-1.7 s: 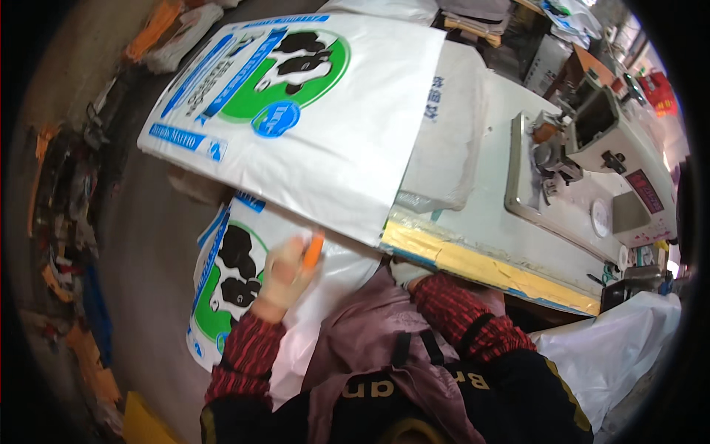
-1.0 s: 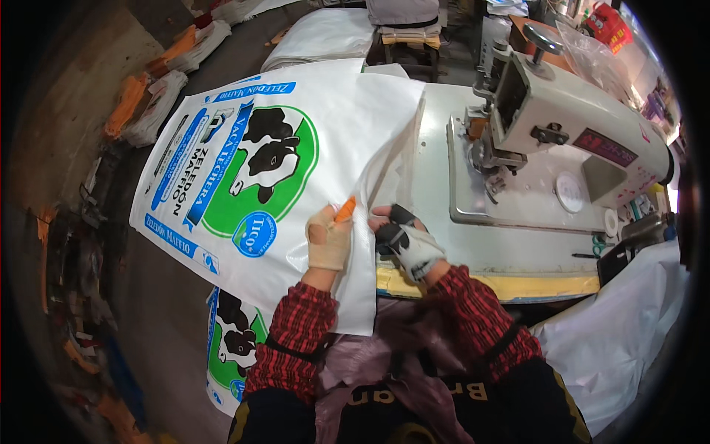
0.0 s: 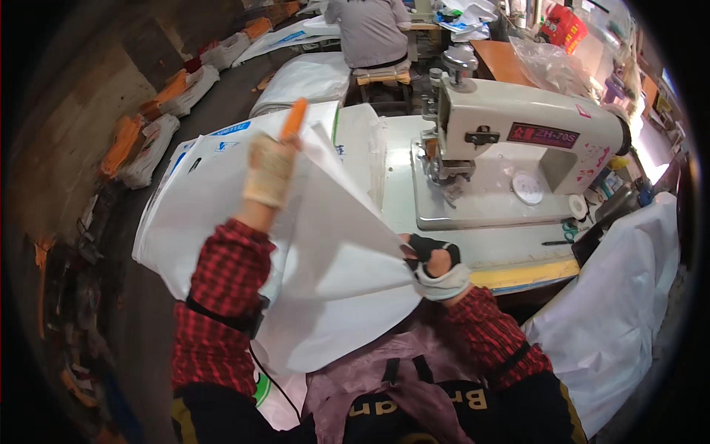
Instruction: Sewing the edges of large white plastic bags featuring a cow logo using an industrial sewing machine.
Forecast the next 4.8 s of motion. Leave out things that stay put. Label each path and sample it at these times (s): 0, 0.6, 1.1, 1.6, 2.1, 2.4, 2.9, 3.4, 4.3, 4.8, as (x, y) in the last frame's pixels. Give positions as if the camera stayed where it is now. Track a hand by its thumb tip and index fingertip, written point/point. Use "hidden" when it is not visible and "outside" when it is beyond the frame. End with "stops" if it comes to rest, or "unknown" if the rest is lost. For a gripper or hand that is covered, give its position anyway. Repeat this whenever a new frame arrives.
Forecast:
white plastic bag with cow logo: (294, 244) (334, 258) (352, 231) (346, 232) (357, 214) (361, 217) (364, 211) (356, 207) (363, 189) (357, 219)
left hand: (297, 149)/(300, 146) (404, 181)/(404, 176) (401, 196)/(396, 193) (359, 376)/(367, 360) (432, 372)/(428, 362) (398, 383)/(398, 373) (456, 315)/(443, 298) (410, 331)/(403, 315) (416, 309)/(418, 299) (423, 378)/(424, 369)
right hand: (412, 252)/(404, 243) (442, 321)/(444, 301) (433, 297)/(434, 283) (425, 298)/(428, 267) (426, 249)/(430, 237) (426, 284)/(430, 263) (423, 281)/(428, 261) (432, 250)/(438, 233) (430, 237)/(433, 232) (427, 276)/(430, 250)

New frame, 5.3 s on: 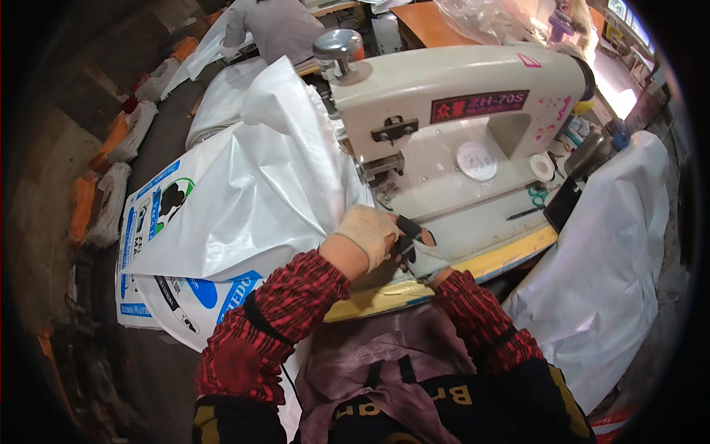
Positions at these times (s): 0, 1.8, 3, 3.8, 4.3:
white plastic bag with cow logo: (261, 200) (233, 327) (288, 381) (280, 383) (257, 386)
white plastic bag with cow logo: (166, 205) (166, 205) (166, 205) (166, 205) (184, 248)
left hand: (387, 252)/(383, 245) outside/(139, 440) outside (353, 443)/(349, 443) (255, 225)/(231, 215)
right hand: (396, 237)/(388, 218) (321, 107)/(328, 102) (341, 291)/(344, 282) (335, 303)/(341, 298) (342, 337)/(350, 329)

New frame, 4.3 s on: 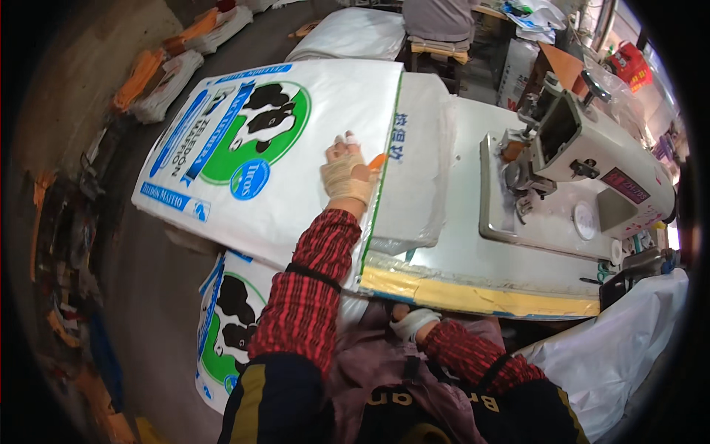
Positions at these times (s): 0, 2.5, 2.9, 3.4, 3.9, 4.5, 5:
white plastic bag with cow logo: (277, 150) (413, 238) (398, 212) (416, 223) (422, 211) (415, 231) (424, 212)
left hand: (375, 166)/(355, 143) (500, 188)/(492, 178) (439, 179)/(438, 173) (451, 414)/(433, 389) (458, 390)/(454, 382) (454, 406)/(454, 397) (465, 387)/(465, 375)
right hand: (393, 318)/(399, 312) (481, 352)/(494, 326) (477, 291)/(483, 266) (474, 308)/(473, 286) (486, 254)/(486, 237) (468, 301)/(471, 279) (485, 251)/(491, 239)

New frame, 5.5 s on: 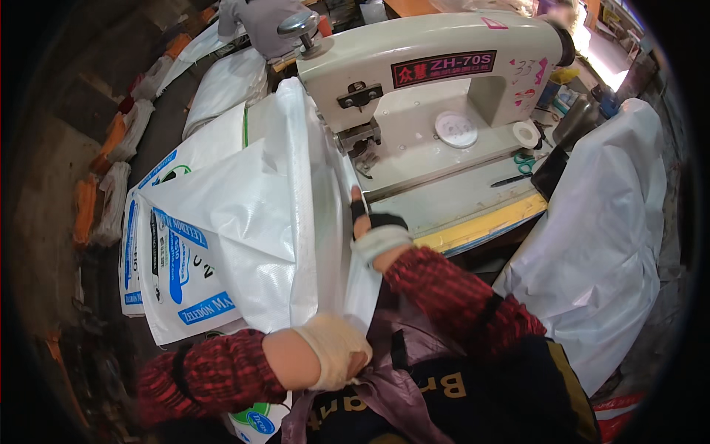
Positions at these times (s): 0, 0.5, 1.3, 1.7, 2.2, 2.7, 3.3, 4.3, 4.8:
white plastic bag with cow logo: (261, 233) (265, 222) (255, 226) (263, 230) (258, 198) (210, 183) (165, 279) (202, 367) (259, 372)
left hand: (342, 377)/(342, 371) (366, 357)/(361, 351) (357, 353)/(358, 335) (384, 357)/(385, 343) (379, 285)/(372, 273) (283, 192)/(278, 188) (151, 319)/(150, 305) outside outside
right hand: (357, 241)/(356, 214) (362, 250)/(359, 225) (355, 216)/(363, 194) (357, 235)/(365, 225) (352, 205)/(367, 211) (367, 211)/(370, 219) (250, 273)/(248, 252) (234, 178)/(231, 174) (309, 300)/(313, 291)

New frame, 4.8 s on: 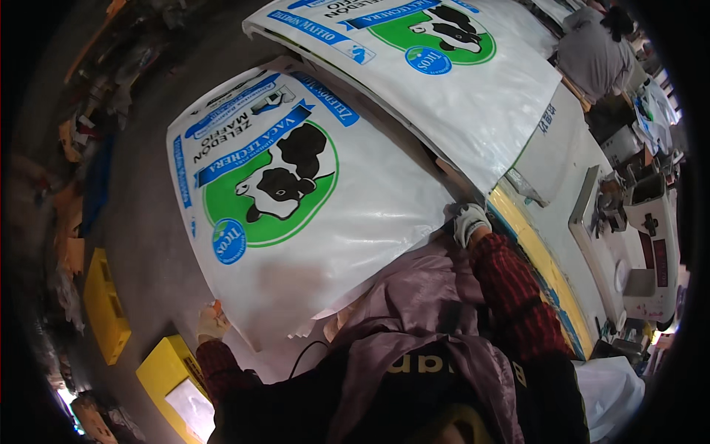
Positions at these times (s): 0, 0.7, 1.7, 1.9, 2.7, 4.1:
white plastic bag with cow logo: (305, 205) (326, 211) (368, 205) stops
white plastic bag with cow logo: (438, 61) (438, 61) (438, 61) (438, 61) (452, 61) (468, 95)
left hand: (210, 306)/(213, 306) (303, 328)/(294, 306) (374, 85)/(369, 94) (367, 86)/(365, 89) (373, 45)/(377, 50) (345, 67)/(325, 67)
right hand: (444, 221)/(451, 217) (461, 223)/(465, 227) (481, 240)/(474, 233) (530, 182)/(525, 171) (516, 125)/(502, 135) (511, 216)/(511, 229)

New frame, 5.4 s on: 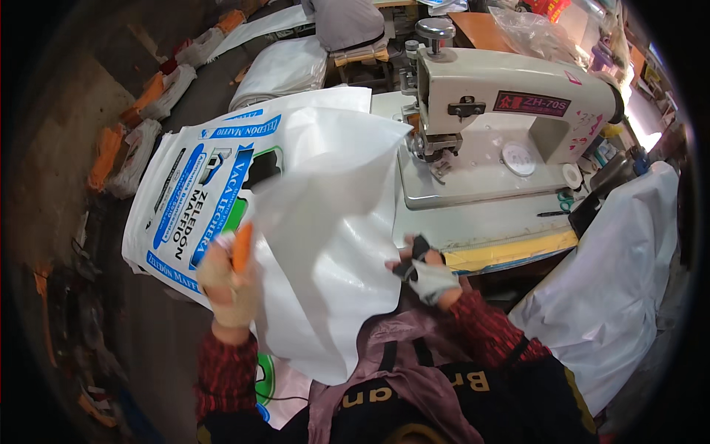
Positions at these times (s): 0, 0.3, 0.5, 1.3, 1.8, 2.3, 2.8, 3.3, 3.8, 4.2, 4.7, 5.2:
white plastic bag with cow logo: (288, 222) (265, 220) (249, 222) (317, 234) (324, 227) (325, 222) (325, 209) (323, 196) (314, 203) (320, 195) (314, 184) (316, 197)
left hand: (235, 239)/(233, 236) (139, 243)/(129, 232) (341, 247)/(315, 241) (378, 138)/(373, 140) (388, 157)/(386, 146) (383, 161)/(383, 139) (376, 134)/(371, 123) (389, 251)/(405, 241) (391, 364)/(380, 346) (425, 366)/(424, 355) (394, 324)/(388, 313) (393, 363)/(398, 355)
right hand: (394, 266)/(409, 245) (376, 206)/(385, 203) (379, 200)/(386, 189) (436, 312)/(430, 298) (435, 309)/(432, 290) (431, 290)/(431, 273) (427, 261)/(425, 237) (432, 221)/(430, 196) (421, 276)/(420, 244) (414, 241)/(418, 211) (412, 214)/(420, 210) (425, 228)/(426, 223)

